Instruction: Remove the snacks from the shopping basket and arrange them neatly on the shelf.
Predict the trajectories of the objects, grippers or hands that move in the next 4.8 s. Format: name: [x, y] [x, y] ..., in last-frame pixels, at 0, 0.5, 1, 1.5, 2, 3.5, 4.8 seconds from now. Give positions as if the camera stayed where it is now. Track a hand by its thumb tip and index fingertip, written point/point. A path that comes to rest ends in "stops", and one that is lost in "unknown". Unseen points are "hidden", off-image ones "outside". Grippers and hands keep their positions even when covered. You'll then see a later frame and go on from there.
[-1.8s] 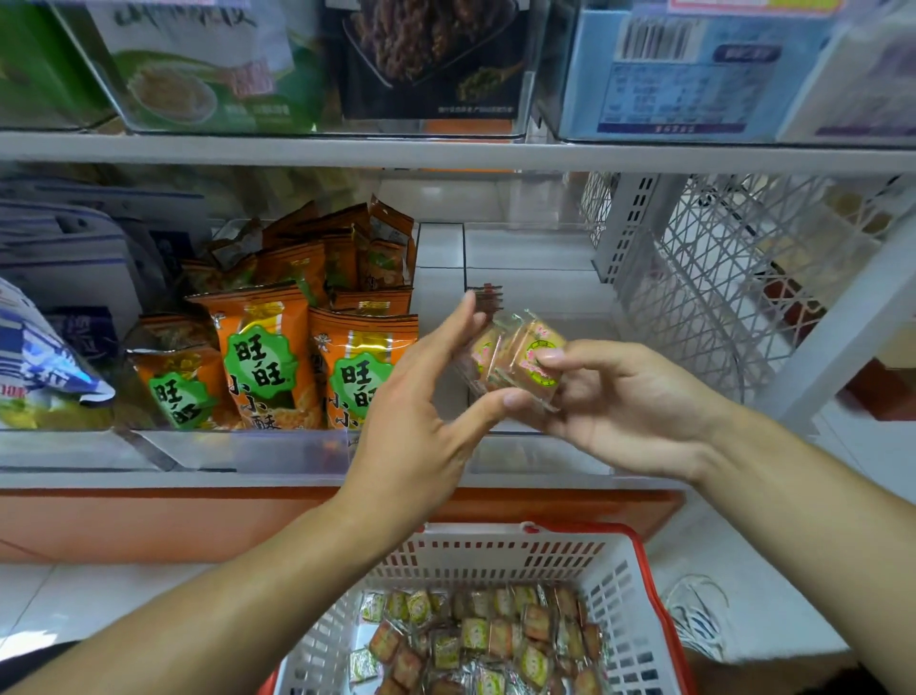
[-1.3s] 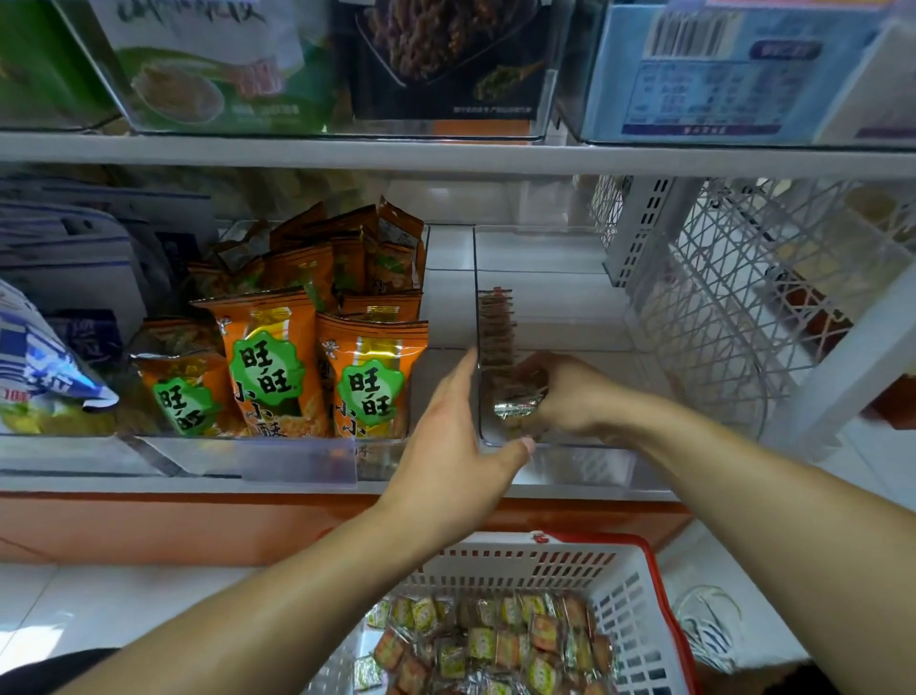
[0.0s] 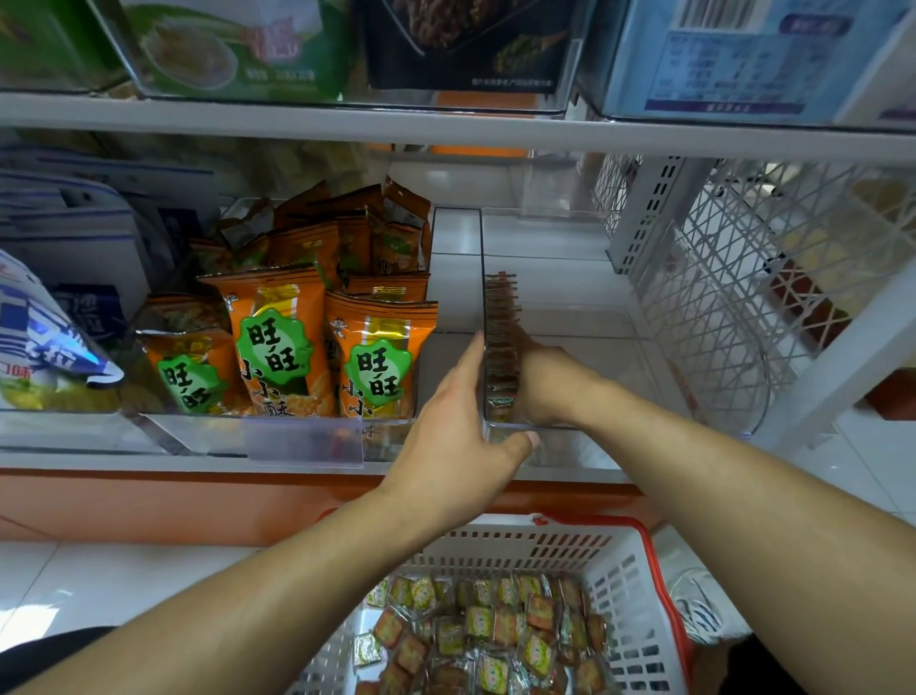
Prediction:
small bunch of wrapped square snacks: hidden hidden hidden hidden outside [544, 474] [589, 411]
yellow-label wrapped snack packets: hidden hidden hidden hidden hidden [489, 472] [475, 406]
left hand: [533, 435]/[509, 323] [527, 448]/[475, 332] [511, 568]/[499, 537] outside outside [550, 460]/[555, 435] [481, 394]/[492, 387]
right hand: [495, 394]/[490, 360] [506, 407]/[503, 366] [596, 680]/[563, 646] outside/[529, 677] outside [529, 474]/[529, 426] [569, 447]/[564, 383]

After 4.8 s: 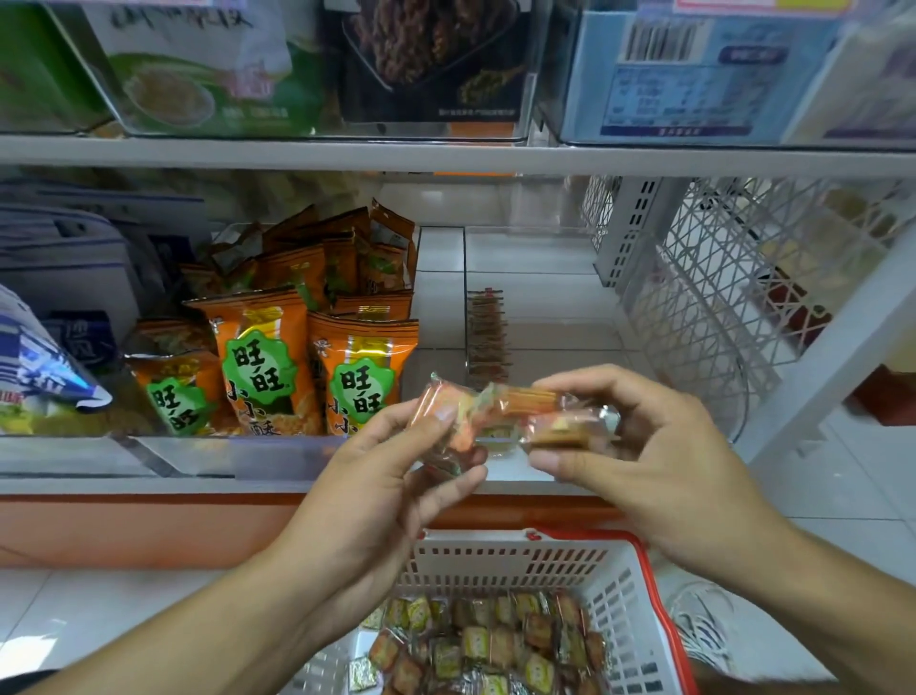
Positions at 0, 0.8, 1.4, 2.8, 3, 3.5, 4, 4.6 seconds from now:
small bunch of wrapped square snacks: [558, 424] [531, 471] [517, 476] [474, 457] [484, 443] [510, 428] [527, 380] [501, 395]
yellow-label wrapped snack packets: [449, 421] [448, 429] [431, 415] [438, 401] [411, 385] [441, 432] [447, 449] [454, 450]
left hand: [453, 410]/[467, 402] [475, 433]/[467, 415] [445, 414]/[444, 399] [498, 488]/[496, 412] [499, 486]/[471, 382] [492, 473]/[480, 425] [456, 444]/[447, 426] [468, 441]/[456, 423]
right hand: [539, 460]/[535, 397] [524, 522]/[509, 455] [505, 524]/[511, 466] [474, 432]/[452, 446] [499, 449]/[467, 408] [517, 456]/[511, 401] [520, 391]/[535, 367] [500, 408]/[490, 380]

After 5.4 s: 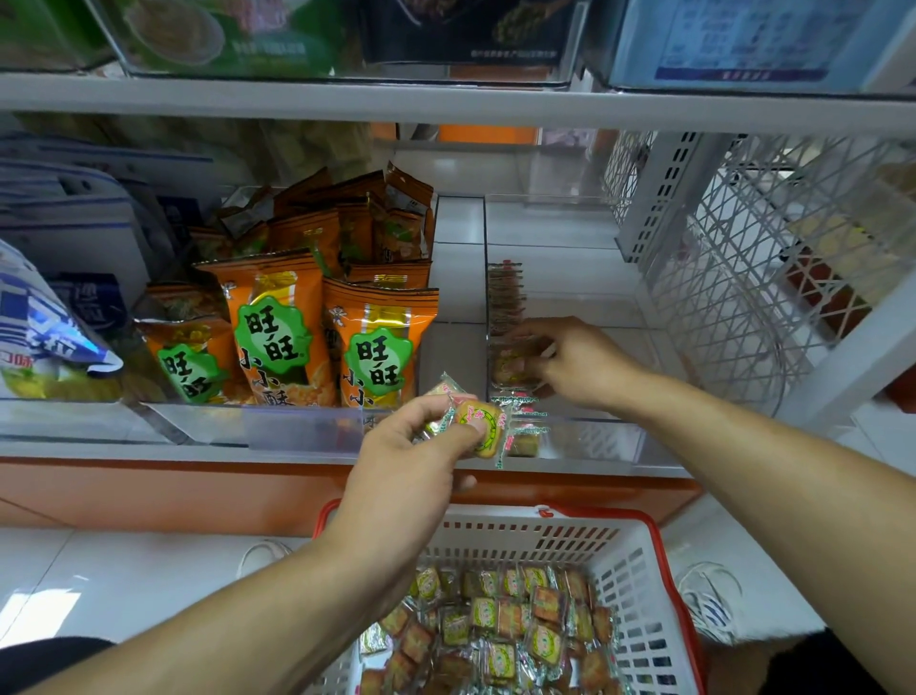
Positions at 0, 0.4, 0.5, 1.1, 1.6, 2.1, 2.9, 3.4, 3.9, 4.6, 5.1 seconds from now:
yellow-label wrapped snack packets: [474, 424] [474, 421] [474, 419] [476, 422] [486, 423] [483, 423] [561, 350] [550, 304] [540, 285] stops
left hand: [481, 421]/[473, 402] [476, 418]/[473, 403] [475, 417]/[475, 403] [479, 419]/[476, 400] [491, 418]/[484, 402] [496, 427]/[492, 406] [547, 428]/[494, 323] [559, 415]/[518, 308] [559, 418]/[517, 312] [552, 437]/[511, 315] [443, 645]/[448, 602]
right hand: [510, 366]/[496, 339] [518, 375]/[520, 343] [515, 379]/[521, 353] [504, 363]/[519, 367] [491, 373]/[513, 377] [492, 381]/[503, 367] [573, 379]/[565, 339] [551, 310]/[549, 292] [533, 285]/[564, 265] [555, 281]/[570, 255] [505, 578]/[492, 576]

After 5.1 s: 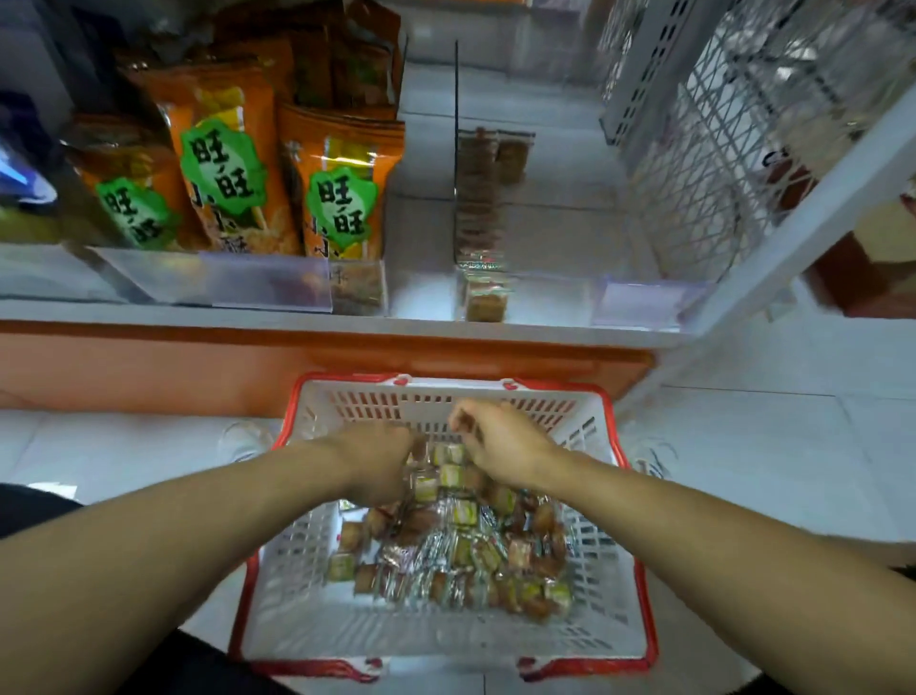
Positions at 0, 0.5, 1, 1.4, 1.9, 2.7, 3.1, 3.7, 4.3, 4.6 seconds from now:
handful of wrapped square snacks: hidden hidden hidden [470, 496] [486, 460] [555, 331] [557, 296] [542, 316] [563, 355] [569, 334]
bunch of orange and yellow wrapped snacks: hidden hidden hidden [449, 489] [436, 458] [428, 286] [392, 267] [432, 276] [456, 294] [448, 284]
left hand: [411, 484]/[417, 455] [436, 514]/[441, 458] [442, 520]/[452, 486] [451, 508]/[469, 494] [449, 473]/[454, 463] [473, 291]/[466, 259] [433, 255]/[423, 239] [460, 232]/[501, 276] [507, 288]/[489, 269] [479, 272]/[494, 276]
right hand: [468, 435]/[457, 434] [513, 504]/[473, 444] [491, 521]/[465, 476] [467, 519]/[455, 472] [459, 482]/[458, 447] [505, 322]/[502, 301] [510, 331]/[522, 278] [491, 348]/[503, 290] [512, 310]/[481, 307] [545, 298]/[503, 285]

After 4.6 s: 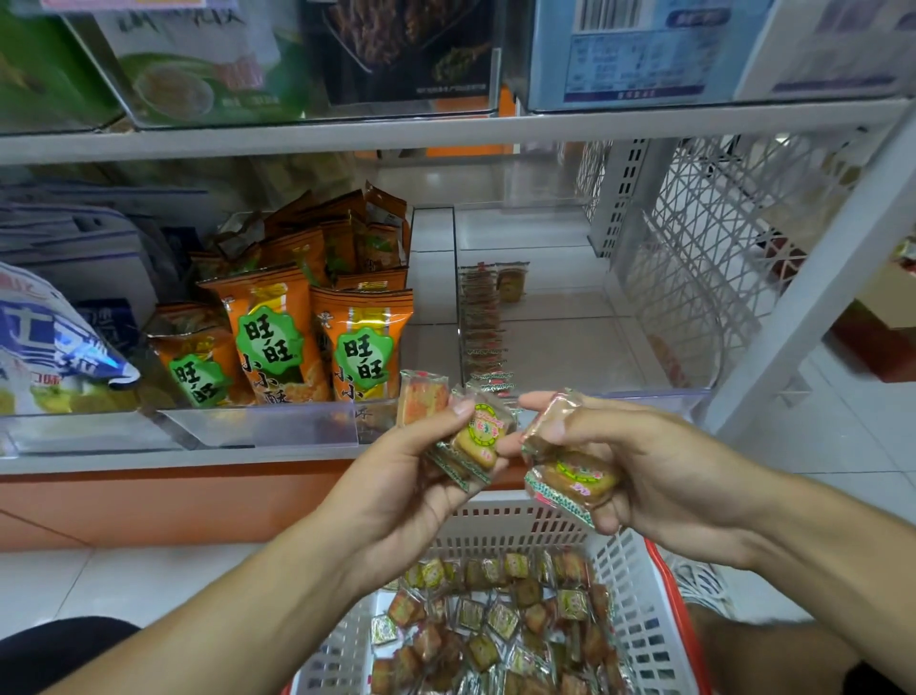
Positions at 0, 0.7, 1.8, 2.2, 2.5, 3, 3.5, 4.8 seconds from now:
handful of wrapped square snacks: [568, 466] [560, 468] [599, 417] [543, 471] [539, 465] [560, 473] [568, 309] [512, 299]
bunch of orange and yellow wrapped snacks: [455, 427] [459, 437] [464, 438] [462, 438] [462, 439] [467, 445] [488, 389] [506, 383]
left hand: [480, 417]/[496, 413] [496, 423]/[515, 418] [490, 429]/[503, 422] [513, 445]/[522, 431] [491, 435]/[507, 423] [490, 423]/[505, 429] [518, 373]/[516, 366] [535, 367]/[527, 368]
right hand: [539, 438]/[505, 420] [519, 448]/[524, 415] [601, 448]/[559, 341] [543, 511]/[521, 418] [542, 509]/[505, 399] [557, 516]/[537, 431] [546, 349]/[542, 316] [504, 309]/[530, 273]

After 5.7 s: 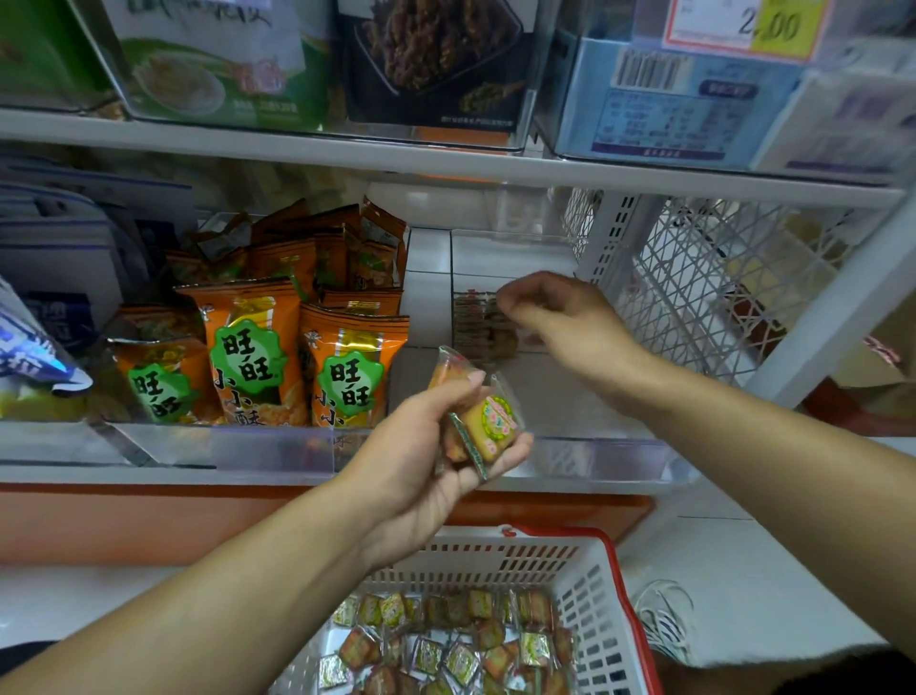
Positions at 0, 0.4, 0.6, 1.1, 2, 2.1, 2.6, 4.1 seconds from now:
bunch of orange and yellow wrapped snacks: [478, 416] [461, 422] [456, 424] [479, 466] [476, 423] [479, 426] [493, 419] [499, 415]
left hand: [488, 378]/[503, 394] [458, 402]/[503, 407] [454, 408]/[492, 403] [480, 432]/[506, 432] [472, 429]/[448, 387] [472, 420]/[465, 395] [472, 437]/[454, 383] [490, 443]/[470, 421]
right hand: [503, 308]/[496, 300] [522, 420]/[535, 374] [523, 459]/[505, 393] [513, 492]/[498, 450] [505, 444]/[467, 434] [497, 447]/[463, 437] [511, 419]/[487, 406] [521, 415]/[478, 417]

